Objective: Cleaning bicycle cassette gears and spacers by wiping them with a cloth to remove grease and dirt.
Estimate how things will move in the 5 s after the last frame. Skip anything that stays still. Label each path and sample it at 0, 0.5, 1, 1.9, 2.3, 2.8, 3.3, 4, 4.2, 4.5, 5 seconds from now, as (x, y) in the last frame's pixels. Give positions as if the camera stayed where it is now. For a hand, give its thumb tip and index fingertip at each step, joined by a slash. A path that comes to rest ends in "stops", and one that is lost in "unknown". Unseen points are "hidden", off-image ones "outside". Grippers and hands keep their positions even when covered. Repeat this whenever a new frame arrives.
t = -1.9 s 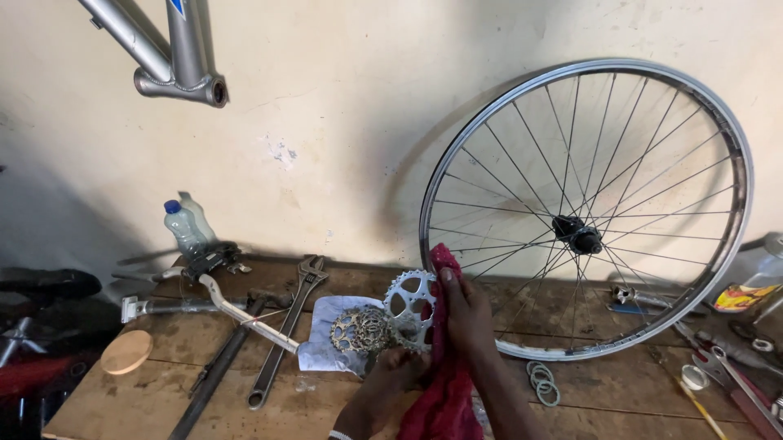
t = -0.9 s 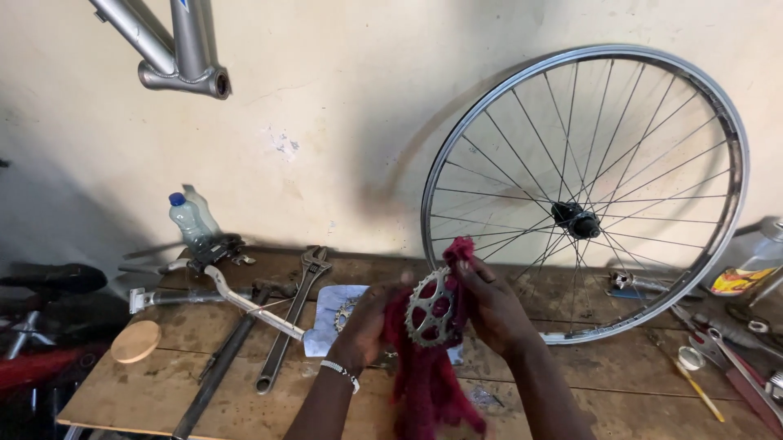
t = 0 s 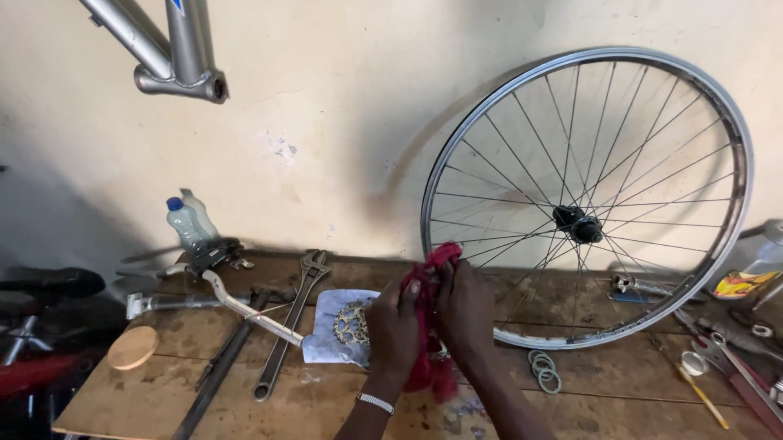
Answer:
large silver cassette sprocket: (426, 293) (432, 294) (421, 301) (427, 299) (421, 281) (432, 290) (383, 282) (400, 263) (396, 266) (394, 274) (377, 299)
dark red cloth: (429, 320) (434, 331) (420, 367) (429, 350) (431, 330) (444, 332) (423, 341) (415, 264) (411, 285) (423, 273) (404, 287)
left hand: (413, 280)/(426, 281) (399, 282)/(401, 276) (422, 284)/(410, 301) (405, 285)/(387, 263) (408, 276)/(415, 273) (407, 297)/(411, 289) (362, 282)/(346, 260) (376, 279)/(416, 275) (355, 264)/(400, 269) (351, 276)/(403, 281) (389, 288)/(413, 271)
right hand: (448, 265)/(445, 282) (477, 259)/(464, 273) (432, 288)/(431, 294) (473, 301)/(461, 315) (444, 295)/(456, 264) (484, 270)/(456, 277) (469, 306)/(446, 309) (385, 310)/(392, 282) (382, 338)/(374, 309) (400, 311)/(404, 278) (387, 335)/(381, 307)

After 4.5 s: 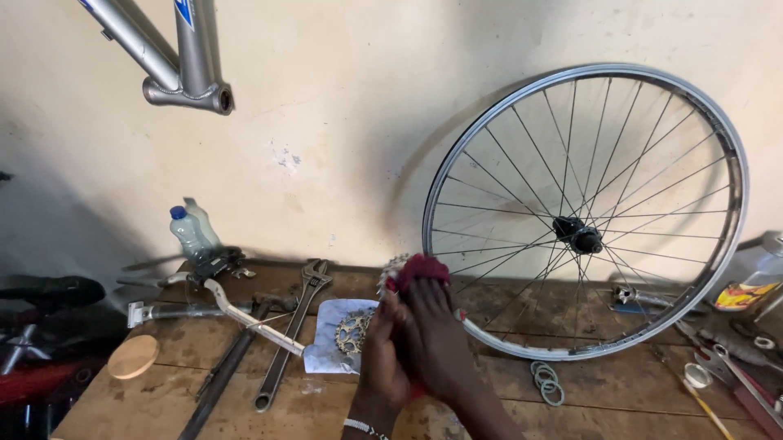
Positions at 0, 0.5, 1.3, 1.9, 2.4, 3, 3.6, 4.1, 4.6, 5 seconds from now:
large silver cassette sprocket: (395, 276) (378, 301) (399, 310) (392, 299) (401, 308) (398, 307) (394, 304) (392, 307) (399, 299) (411, 306)
dark red cloth: (423, 275) (405, 288) (421, 337) (429, 341) (424, 336) (419, 335) (420, 337) (422, 335) (436, 328) (432, 324)
left hand: (353, 278)/(403, 283) (390, 290)/(414, 273) (393, 296)/(397, 291) (373, 277)/(382, 279) (411, 285)/(402, 279) (398, 287)/(392, 280) (392, 291)/(387, 290) (379, 294)/(379, 294) (383, 292)/(377, 289) (413, 302)/(398, 294)
right hand: (401, 312)/(404, 280) (388, 336)/(382, 309) (434, 262)/(422, 306) (439, 312)/(433, 307) (432, 271)/(426, 285) (428, 261)/(424, 290) (426, 261)/(416, 285) (428, 271)/(411, 279) (443, 289)/(434, 296) (448, 271)/(436, 298)

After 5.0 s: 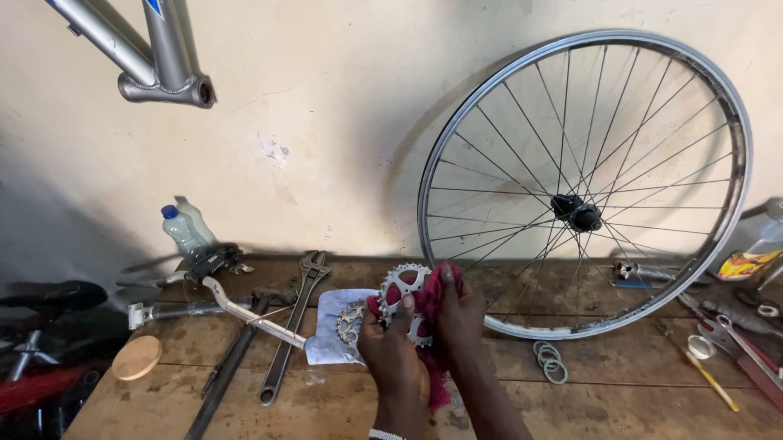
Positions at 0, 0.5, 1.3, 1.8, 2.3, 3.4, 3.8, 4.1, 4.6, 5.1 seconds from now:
large silver cassette sprocket: (409, 303) (397, 322) (398, 317) (409, 330) (390, 325) (397, 331) (387, 350) (400, 345) (379, 320) (393, 318)
dark red cloth: (431, 320) (439, 326) (430, 336) (438, 358) (416, 357) (417, 368) (414, 372) (421, 371) (416, 370) (396, 381)
left hand: (411, 299)/(395, 291) (394, 302)/(388, 296) (412, 323)/(398, 302) (428, 326)/(420, 309) (405, 318)/(402, 308) (419, 324)/(411, 304) (411, 334)/(411, 319) (435, 331)/(409, 306) (365, 307)/(370, 293) (380, 295)/(381, 288)
right hand: (446, 266)/(435, 294) (474, 253)/(449, 298) (452, 248)/(435, 268) (433, 260)/(428, 280) (402, 278)/(395, 287) (418, 267)/(418, 290) (388, 310)/(389, 303) (421, 280)/(416, 307) (456, 298)/(414, 313) (419, 323)/(396, 323)

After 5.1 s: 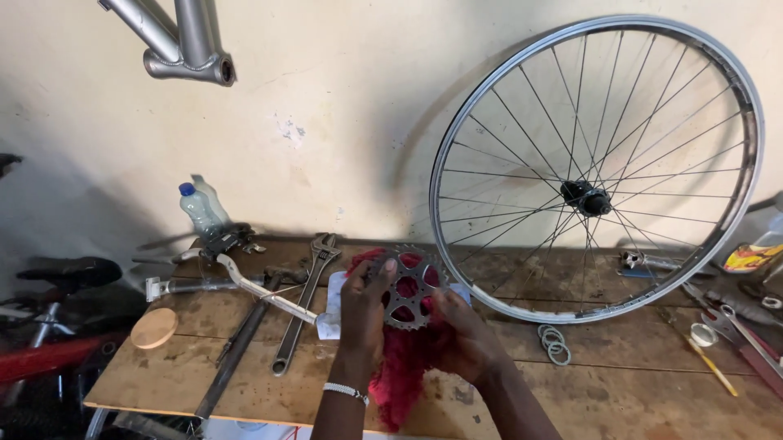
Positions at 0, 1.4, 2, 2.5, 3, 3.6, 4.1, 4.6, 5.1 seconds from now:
large silver cassette sprocket: (405, 287) (400, 277) (391, 268) (381, 270) (374, 293) (385, 288) (372, 307) (370, 307) (385, 298)
dark red cloth: (407, 346) (400, 264) (406, 295) (389, 288) (423, 313) (430, 333) (413, 329) (403, 322) (425, 350)
left hand: (393, 264)/(393, 259) (397, 273)/(417, 261) (376, 267)/(375, 266) (353, 270)/(380, 276) (384, 278)/(388, 273) (403, 291)/(408, 280) (387, 295)/(386, 277) (382, 291)/(382, 277) (397, 301)/(395, 284)
right hand: (431, 292)/(407, 293) (420, 262)/(417, 249) (396, 267)/(400, 270) (374, 315)/(372, 305) (414, 231)/(424, 246) (404, 236)/(409, 262) (388, 276)/(390, 281) (365, 258)/(375, 265) (405, 252)/(413, 266)

